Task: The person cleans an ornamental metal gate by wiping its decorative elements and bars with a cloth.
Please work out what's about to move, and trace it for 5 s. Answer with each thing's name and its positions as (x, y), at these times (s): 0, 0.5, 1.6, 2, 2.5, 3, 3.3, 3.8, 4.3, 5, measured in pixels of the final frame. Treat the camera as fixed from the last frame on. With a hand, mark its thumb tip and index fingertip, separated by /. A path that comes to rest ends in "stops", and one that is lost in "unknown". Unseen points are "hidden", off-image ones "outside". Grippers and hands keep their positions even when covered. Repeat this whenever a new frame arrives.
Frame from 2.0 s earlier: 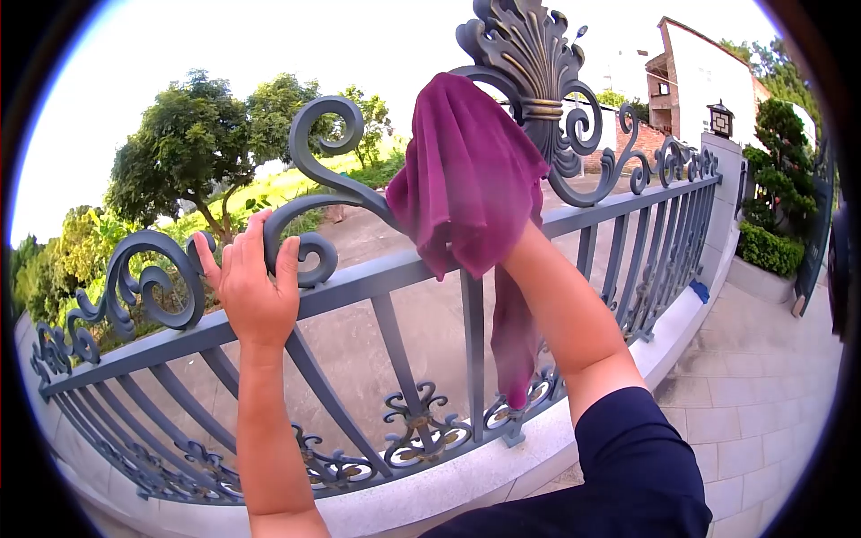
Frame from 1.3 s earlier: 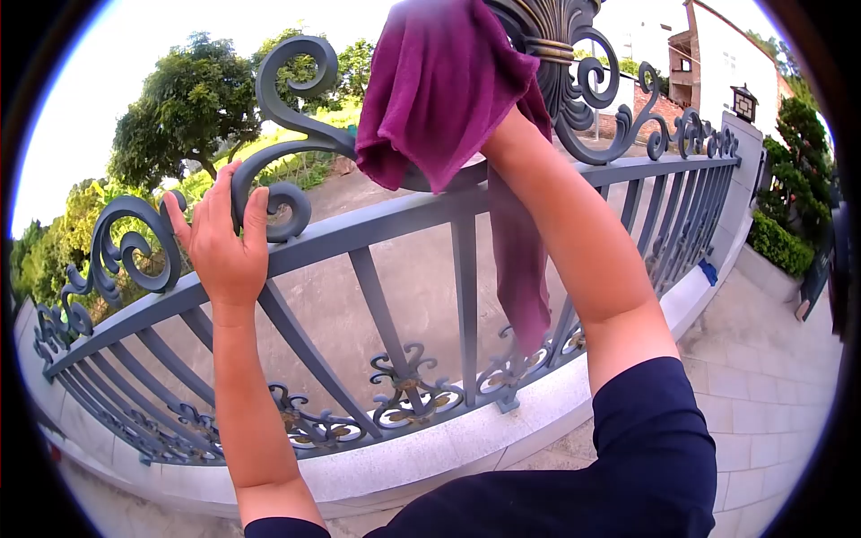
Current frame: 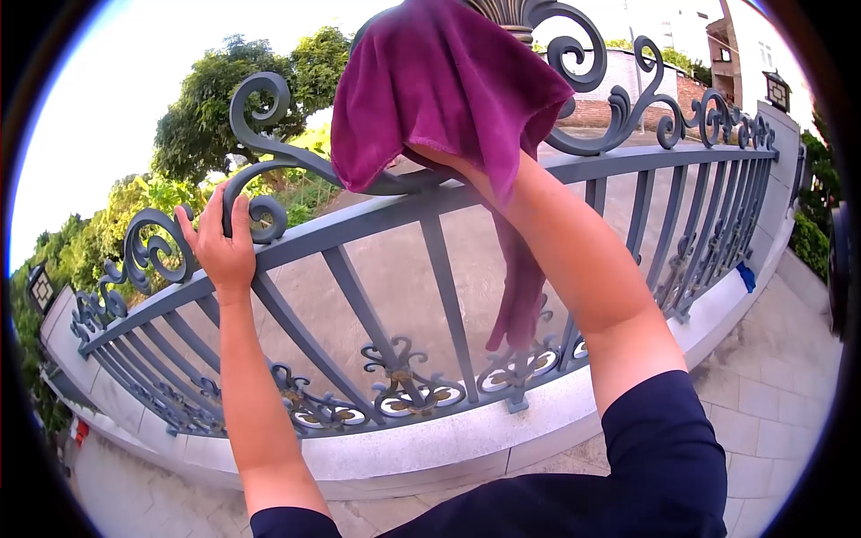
purple cloth: (451, 101) (488, 209) (438, 243) (449, 174) (542, 182) (524, 162) (514, 178) (515, 158) (513, 162) (503, 166)
right hand: (382, 105)/(376, 53) (478, 195)/(483, 143) (376, 231)/(378, 194) (439, 75)/(443, 44) (498, 158)/(501, 102) (474, 127)/(455, 103) (474, 131)/(453, 107) (476, 125)/(462, 105) (486, 130)/(457, 100) (474, 113)/(463, 89)

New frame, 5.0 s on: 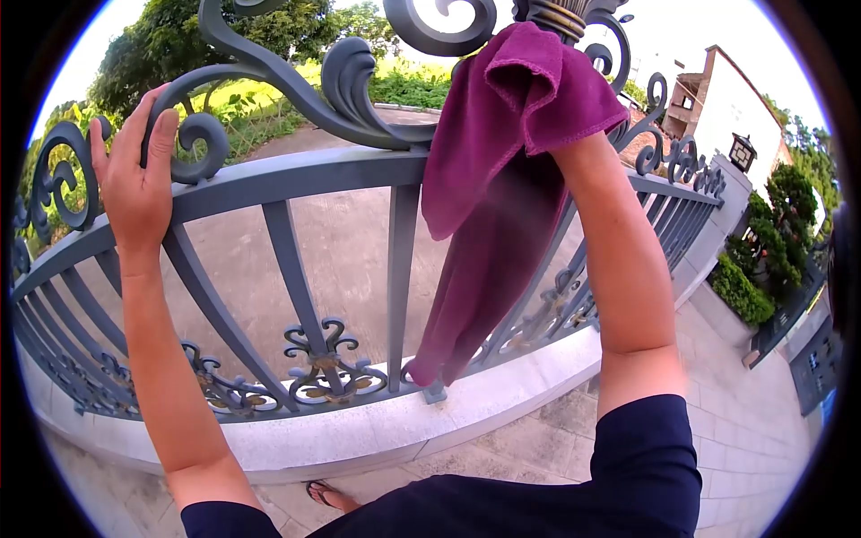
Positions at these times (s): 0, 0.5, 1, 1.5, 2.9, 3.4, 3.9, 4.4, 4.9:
purple cloth: (504, 148) (503, 152) (500, 151) (505, 152) (564, 170) (524, 194) (540, 174) (548, 174) (523, 170)
right hand: (491, 82)/(489, 54) (491, 88)/(497, 53) (494, 93)/(493, 64) (490, 91)/(494, 61) (545, 130)/(533, 82) (490, 155)/(501, 110) (513, 145)/(503, 99) (519, 125)/(522, 83) (485, 118)/(489, 81)

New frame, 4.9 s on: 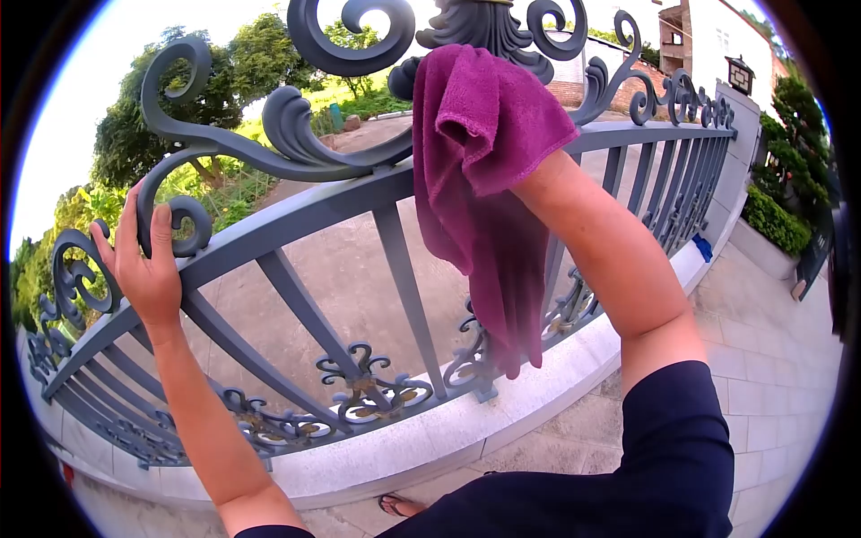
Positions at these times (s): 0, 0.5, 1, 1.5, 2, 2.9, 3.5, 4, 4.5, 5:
purple cloth: (484, 161) (461, 191) (477, 175) (512, 132) (498, 178) (440, 227) (514, 164) (503, 93) outside outside
right hand: (431, 120)/(419, 82) (406, 159)/(409, 102) (412, 146)/(409, 89) (438, 116)/(451, 72) (449, 186)/(460, 116) (400, 251)/(406, 170) (456, 162)/(472, 104) (441, 76)/(462, 25) outside outside

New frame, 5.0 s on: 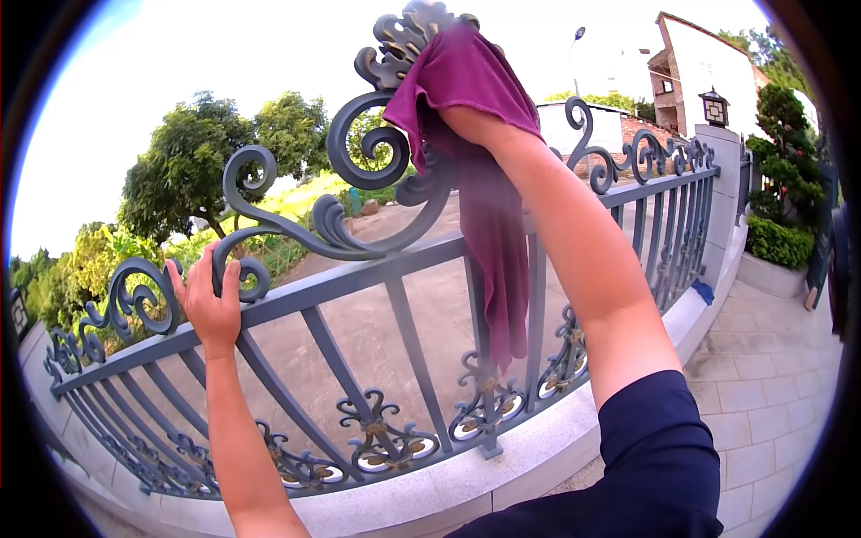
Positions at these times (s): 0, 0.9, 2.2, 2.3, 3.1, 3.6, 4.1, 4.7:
purple cloth: (471, 97) (466, 162) (450, 264) (439, 284) (432, 286) (382, 307) (433, 297) (351, 298)
right hand: (430, 81)/(433, 71) (365, 71)/(361, 56) (412, 258)/(412, 250) (400, 274)/(401, 265) (400, 278)/(405, 240) (344, 330)/(345, 271) (404, 324)/(398, 266) (314, 328)/(310, 303)

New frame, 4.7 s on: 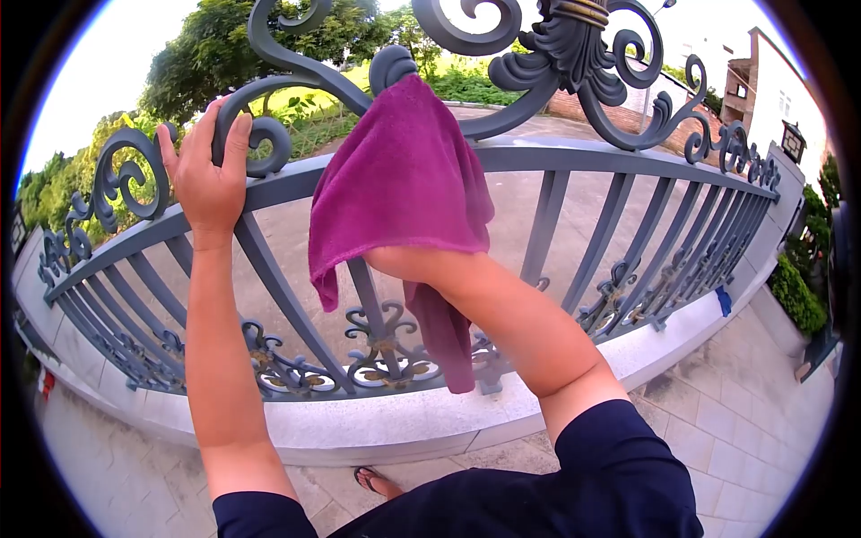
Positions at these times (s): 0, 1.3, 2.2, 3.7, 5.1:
purple cloth: (404, 188) (404, 145) (484, 213) (514, 198) (516, 212)
right hand: (342, 222)/(343, 186) (362, 153)/(363, 132) (456, 230)/(455, 166) (479, 191)/(501, 138) (484, 221)/(491, 150)

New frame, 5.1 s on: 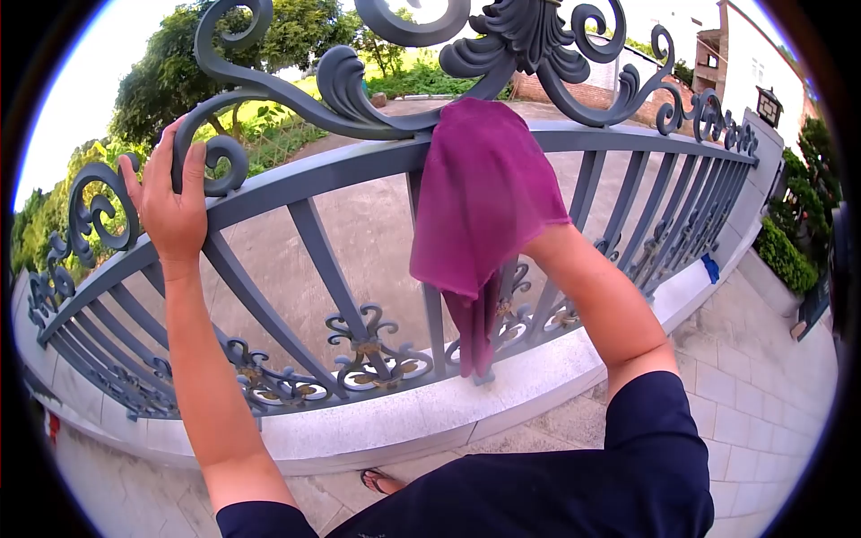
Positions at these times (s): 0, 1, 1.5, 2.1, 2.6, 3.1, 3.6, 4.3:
purple cloth: (482, 202) (480, 199) (460, 208) (543, 230) (534, 361) (514, 357) (464, 423) (456, 417)
left hand: (198, 147)/(184, 120) (198, 147)/(184, 120) (201, 145)/(183, 120) (488, 352)/(468, 306) (530, 413)/(542, 394) (499, 398)/(495, 374) (448, 414)/(448, 408) (390, 385)/(392, 372)
right hand: (450, 214)/(449, 141) (441, 194)/(453, 125) (421, 207)/(417, 138) (593, 207)/(611, 173) (514, 351)/(523, 317) (552, 328)/(522, 316) (496, 406)/(487, 407) (509, 396)/(507, 415)

